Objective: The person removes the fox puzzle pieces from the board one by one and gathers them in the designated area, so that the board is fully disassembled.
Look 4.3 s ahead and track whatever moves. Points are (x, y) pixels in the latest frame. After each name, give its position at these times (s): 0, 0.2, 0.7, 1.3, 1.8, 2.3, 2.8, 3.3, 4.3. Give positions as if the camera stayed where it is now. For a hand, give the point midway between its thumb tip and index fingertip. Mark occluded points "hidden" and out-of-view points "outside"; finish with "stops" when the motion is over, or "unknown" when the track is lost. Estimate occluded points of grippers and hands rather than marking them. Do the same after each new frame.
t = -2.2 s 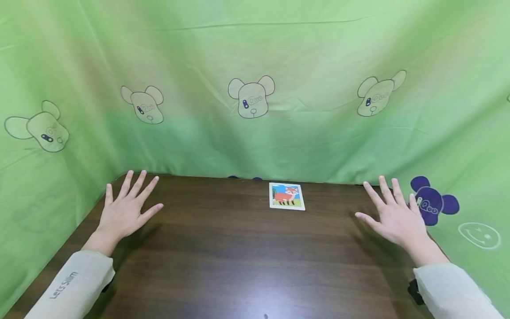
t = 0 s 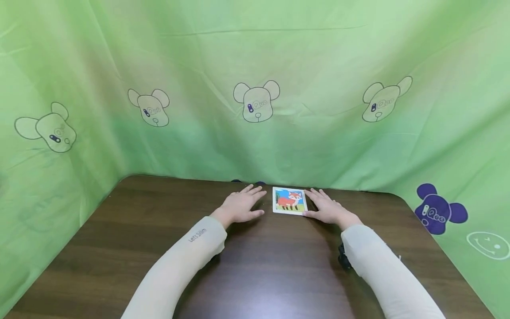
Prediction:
wooden fox puzzle board: (289, 201) (289, 201) (290, 201) (288, 202) (286, 208) (283, 213) (277, 221) (270, 231) (259, 251)
left hand: (278, 200) (283, 201) (290, 197) (293, 203) (290, 207) (287, 213) (282, 220) (273, 231) (261, 254)
right hand: (317, 201) (314, 200) (311, 200) (310, 203) (308, 207) (306, 214) (303, 223) (297, 233) (288, 254)

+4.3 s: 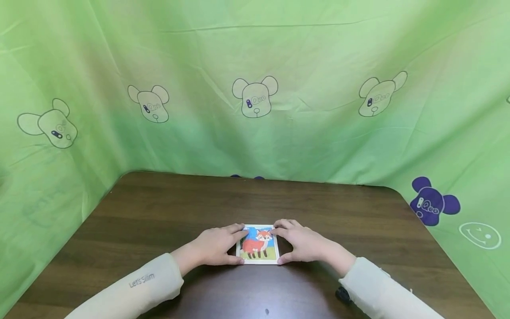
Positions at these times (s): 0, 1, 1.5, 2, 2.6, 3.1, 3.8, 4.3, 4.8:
wooden fox puzzle board: (258, 244) (254, 252) stops
left hand: (260, 247) (250, 243) stops
right hand: (287, 246) (274, 242) (258, 240) (256, 240) (257, 241) (257, 237) (254, 236) (256, 231) (267, 225)

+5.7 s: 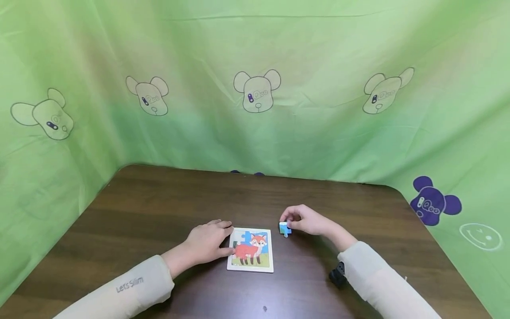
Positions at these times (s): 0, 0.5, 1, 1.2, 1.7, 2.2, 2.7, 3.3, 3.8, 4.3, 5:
blue puzzle piece with fox ear: (250, 237) (250, 237) (250, 237) (250, 237) (250, 237) (250, 237) (250, 237) (250, 236) (250, 236) (256, 232) (271, 226)
right hand: (298, 224) (300, 223) (294, 219) (282, 221) (262, 231) (262, 239) (262, 239) (261, 237) (261, 236) (267, 232) (282, 227)

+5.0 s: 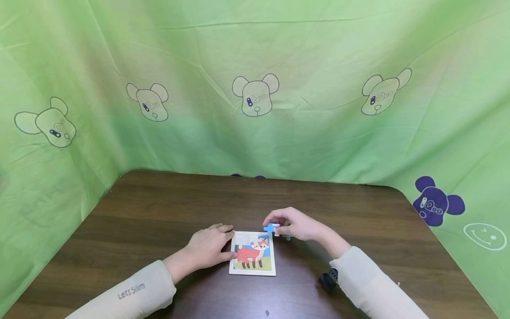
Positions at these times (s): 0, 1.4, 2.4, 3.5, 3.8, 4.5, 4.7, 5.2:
blue puzzle piece with fox ear: (272, 229) (305, 230) stops
right hand: (283, 229) (317, 227) (318, 223) (273, 241) (274, 245) (275, 244) (274, 240) (273, 239)

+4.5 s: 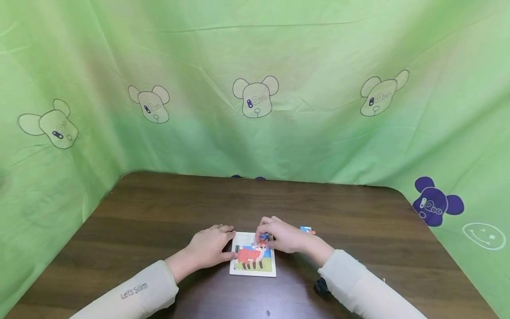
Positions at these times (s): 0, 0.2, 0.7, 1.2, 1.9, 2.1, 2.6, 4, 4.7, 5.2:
fox face corner puzzle piece: (265, 239) (263, 239) (262, 240) (265, 237) (287, 225) (294, 224) (317, 220) (325, 231) stops
right hand: (275, 244) (274, 240) (274, 239) (278, 236) (298, 223) (305, 222) (329, 217) (336, 229) (334, 225) (310, 224)

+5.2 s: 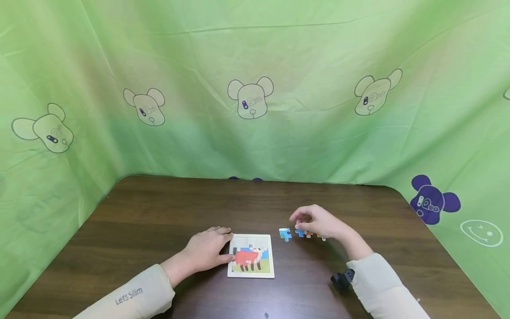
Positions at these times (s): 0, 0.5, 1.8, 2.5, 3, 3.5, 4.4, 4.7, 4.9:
red fox back puzzle piece: (240, 254) (240, 254) (240, 254) (240, 252) (239, 252) (244, 250) (266, 248) (279, 246) (285, 246)
right hand: (307, 224) (273, 235) (258, 252) (257, 250) (255, 250) (261, 247) (283, 245) (294, 244) (301, 244)

